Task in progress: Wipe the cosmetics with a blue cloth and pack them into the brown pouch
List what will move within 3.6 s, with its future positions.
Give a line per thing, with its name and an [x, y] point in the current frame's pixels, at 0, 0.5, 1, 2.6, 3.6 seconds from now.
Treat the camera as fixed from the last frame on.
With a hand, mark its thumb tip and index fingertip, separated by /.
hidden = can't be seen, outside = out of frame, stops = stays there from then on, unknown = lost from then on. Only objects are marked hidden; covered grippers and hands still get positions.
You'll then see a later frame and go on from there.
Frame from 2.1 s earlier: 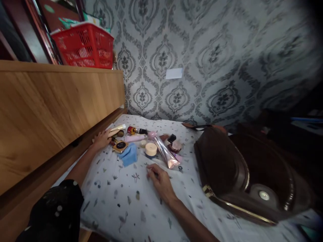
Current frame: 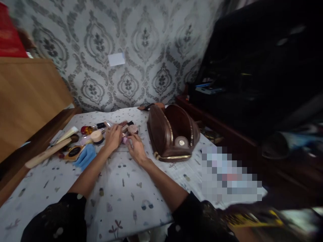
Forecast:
blue cloth: [86, 156] [86, 156] [86, 156] [116, 151] [98, 149]
red cream jar with metallic lid: [133, 130] [135, 130] [128, 134] [125, 144] hidden
left hand: [122, 131]/[123, 127] [136, 130]/[137, 125] [132, 134]/[129, 126] [114, 150]/[116, 150] [95, 148]/[94, 147]
right hand: [128, 142]/[124, 138] [131, 143]/[131, 138] [124, 144]/[131, 128] [122, 151]/[125, 142] unknown

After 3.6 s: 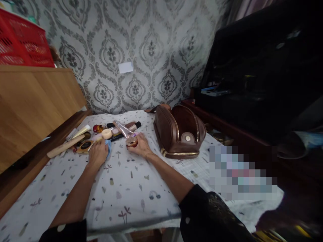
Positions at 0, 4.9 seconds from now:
blue cloth: [108, 145] [117, 145]

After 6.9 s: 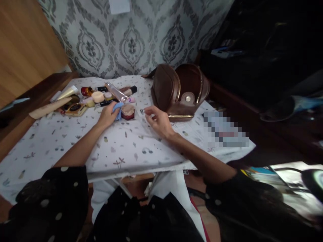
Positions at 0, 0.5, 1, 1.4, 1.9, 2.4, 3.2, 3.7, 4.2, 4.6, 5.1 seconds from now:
blue cloth: [118, 110] [117, 108] [117, 108] [116, 108] [115, 109] [117, 110] [117, 110] [118, 110] [116, 113] [115, 112] [125, 106]
left hand: [119, 108]/[119, 108] [118, 107]/[118, 107] [119, 106]/[117, 108] [118, 107]/[116, 108] [117, 107]/[116, 109] [118, 107]/[118, 109] [118, 108]/[119, 108] [118, 108]/[119, 108] [118, 109]/[120, 111] [118, 107]/[118, 109] [125, 103]/[127, 105]
right hand: [146, 116]/[143, 112] [157, 125]/[152, 120] [157, 125]/[152, 120] [157, 124]/[153, 122] [158, 123]/[154, 121] [158, 123]/[154, 122] [159, 122]/[155, 122] [153, 121]/[151, 115] [123, 117]/[126, 105] [125, 116]/[129, 106] [127, 117]/[128, 100]

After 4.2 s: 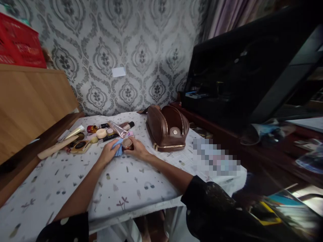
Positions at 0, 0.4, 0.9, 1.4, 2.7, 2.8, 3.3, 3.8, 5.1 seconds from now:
blue cloth: [118, 147] [117, 147] [126, 141] [121, 142] stops
left hand: [120, 144]/[121, 145] [120, 142]/[120, 144] [126, 139]/[127, 140] [125, 143]/[124, 137] unknown

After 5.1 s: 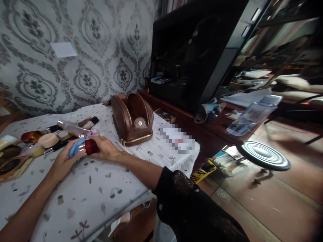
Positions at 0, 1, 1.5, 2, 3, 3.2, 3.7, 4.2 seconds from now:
blue cloth: [76, 147] [77, 148] [79, 150] [76, 154] [77, 155] [78, 157] [82, 158] [80, 154]
red cream jar with metallic lid: [89, 147] [89, 147] [90, 146] [89, 148] [89, 145] [90, 144] [94, 141] [95, 145]
left hand: [85, 149]/[83, 140] [85, 149]/[82, 141] [80, 147]/[84, 143] [77, 148]/[83, 144] [80, 149]/[84, 149] [81, 150]/[85, 150] [85, 151]/[87, 154] [81, 147]/[80, 150]
right hand: [89, 156]/[85, 138] [89, 155]/[86, 139] [90, 155]/[85, 138] [91, 154]/[85, 141] [87, 157]/[91, 141] [87, 154]/[93, 139] [90, 150]/[95, 137] [92, 153]/[91, 140]

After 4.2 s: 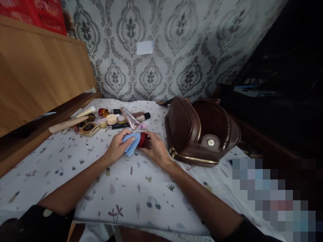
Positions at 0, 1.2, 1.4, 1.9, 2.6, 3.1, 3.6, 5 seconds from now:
left hand: [135, 137]/[132, 139] [130, 133]/[132, 133] [130, 133]/[133, 133] [132, 133]/[135, 133] [131, 135]/[133, 133] [132, 136]/[134, 133] [134, 139]/[137, 137] [133, 137]/[136, 135]
right hand: [139, 146]/[142, 134] [136, 150]/[141, 136] [137, 149]/[143, 136] [142, 140]/[143, 127] [138, 152]/[141, 132] [135, 149]/[142, 142] [138, 144]/[144, 139] [137, 153]/[138, 132]

